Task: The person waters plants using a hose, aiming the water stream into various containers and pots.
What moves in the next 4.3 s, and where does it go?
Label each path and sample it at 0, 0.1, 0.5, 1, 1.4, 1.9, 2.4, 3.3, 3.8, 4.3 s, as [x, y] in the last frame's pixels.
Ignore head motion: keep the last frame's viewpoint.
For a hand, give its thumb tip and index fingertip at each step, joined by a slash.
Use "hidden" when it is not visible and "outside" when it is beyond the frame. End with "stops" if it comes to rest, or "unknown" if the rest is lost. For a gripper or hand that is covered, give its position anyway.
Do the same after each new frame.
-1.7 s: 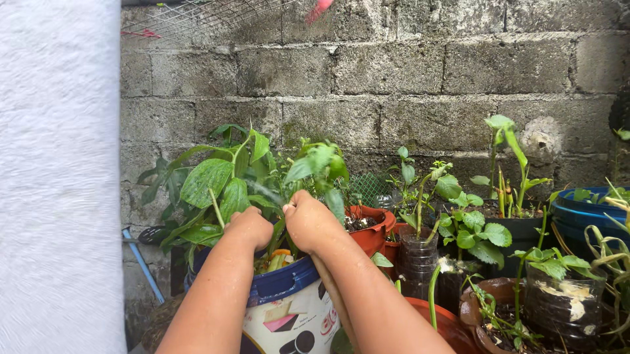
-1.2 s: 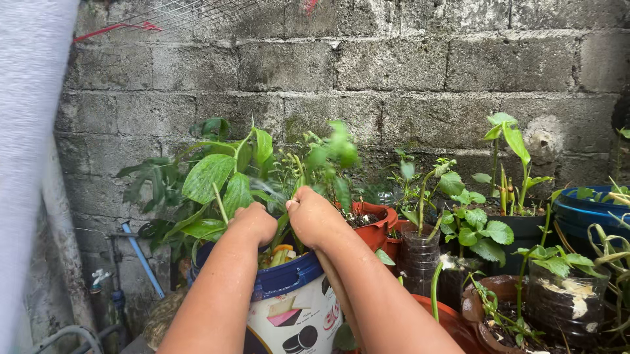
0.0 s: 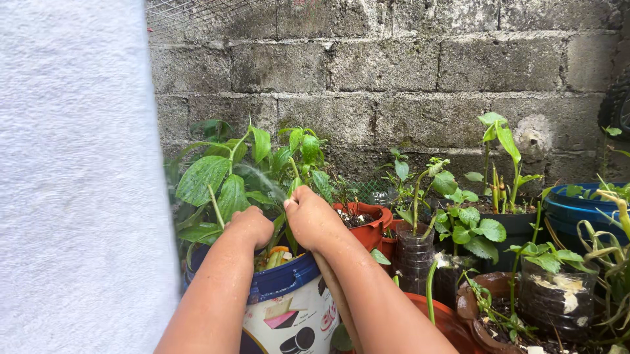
left hand: [264, 226]/[257, 213] [264, 225]/[258, 214] [265, 227]/[258, 209] [266, 211]/[251, 189] [267, 214]/[253, 193] [269, 215]/[255, 194] [268, 217]/[255, 196] stops

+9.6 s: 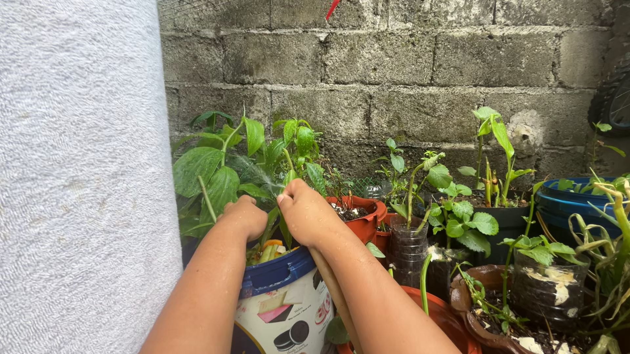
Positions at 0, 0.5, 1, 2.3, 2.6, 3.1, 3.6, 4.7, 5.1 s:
tan garden hose: [335, 291] [336, 290] [334, 289] [326, 272] [332, 276] [336, 273] [332, 277] [328, 282] [331, 285]
left hand: [258, 218]/[250, 199] [259, 217]/[250, 198] [260, 217]/[250, 199] [261, 221]/[256, 200] [263, 222]/[259, 201] [260, 218]/[255, 203] [257, 220]/[254, 209] [260, 229]/[261, 226] [271, 234]/[270, 219]
right hand: [281, 197]/[289, 199] [280, 198]/[287, 201] [281, 197]/[289, 200] [275, 181]/[279, 190] [278, 185]/[282, 195] [280, 185]/[283, 192] [280, 184]/[282, 192] [284, 183]/[290, 188] [284, 193]/[292, 197]

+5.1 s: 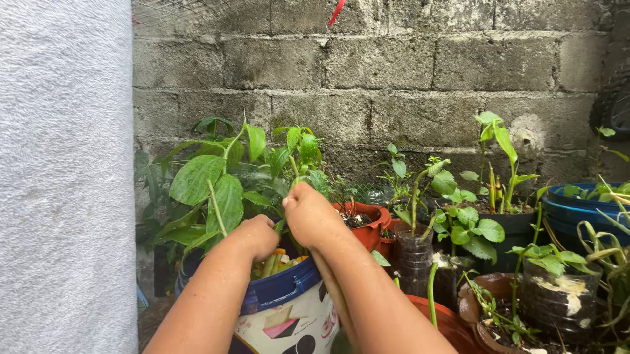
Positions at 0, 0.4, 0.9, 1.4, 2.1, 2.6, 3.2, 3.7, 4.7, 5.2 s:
tan garden hose: [334, 293] [331, 293] [334, 285] [339, 291] [335, 287] [333, 285] [327, 282] [325, 285] [384, 304] [389, 306]
left hand: [272, 240]/[272, 225] [267, 201]/[264, 195] [253, 190]/[261, 182] [256, 186]/[265, 179] [226, 148]/[230, 158] [220, 148]/[222, 159] [227, 149]/[225, 162] [245, 164]/[245, 172] [319, 182]/[308, 168] [375, 235]/[373, 212]
right hand: [286, 199]/[294, 202] [286, 200]/[291, 205] [281, 203]/[284, 212] [280, 203]/[284, 212] [281, 194]/[286, 203] [278, 198]/[281, 207] [274, 197]/[278, 206] [290, 190]/[292, 194] [347, 204]/[347, 211] [372, 199]/[370, 205]

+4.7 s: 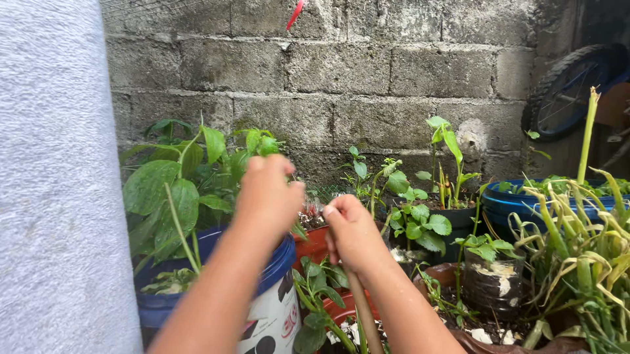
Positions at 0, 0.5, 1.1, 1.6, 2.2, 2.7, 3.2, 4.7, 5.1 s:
tan garden hose: [362, 307] [367, 308] [367, 320] [379, 331] [423, 336] [431, 345] [419, 341] [416, 321] [411, 325]
left hand: [296, 187]/[286, 173] [352, 238]/[350, 216] [358, 261]/[367, 260] [382, 266]/[389, 279] [418, 277]/[424, 276] [437, 293]/[438, 289] [425, 277]/[430, 276] [420, 262]/[428, 268] [402, 255]/[408, 260]
right hand: [325, 209]/[325, 215] [349, 203]/[347, 209] [330, 239]/[334, 247] [396, 226]/[396, 235] [416, 238]/[421, 242] [409, 241]/[414, 240] [413, 234]/[415, 231] [418, 233]/[422, 232] [416, 228]/[419, 221]

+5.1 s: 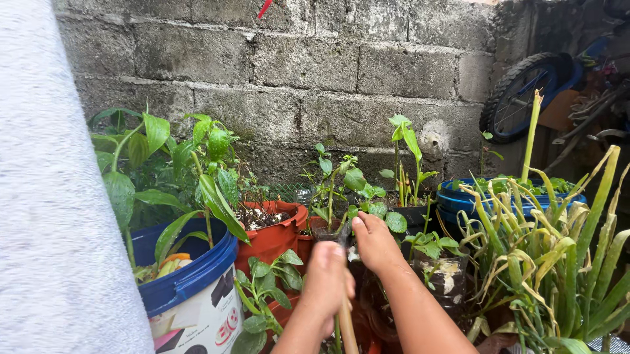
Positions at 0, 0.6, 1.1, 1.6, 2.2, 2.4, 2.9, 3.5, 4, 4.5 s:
tan garden hose: [345, 317] [348, 309] [350, 297] [350, 292] [351, 293] [346, 293] [347, 310] [339, 297] [332, 295] [330, 300]
left hand: [339, 248]/[346, 252] [353, 252]/[361, 256] [351, 233]/[357, 239] [354, 227]/[361, 232] [366, 230]/[371, 235] [359, 230]/[366, 233] [377, 266]/[380, 273] [314, 223]/[318, 226] [291, 215]/[297, 217] [277, 225]/[285, 225]
right hand: [358, 220]/[363, 213] [357, 230]/[367, 216] [348, 248]/[356, 231] [353, 247]/[366, 227] [348, 237]/[357, 234] [344, 249]/[366, 235] [370, 218]/[378, 208] [342, 239]/[345, 240] stops

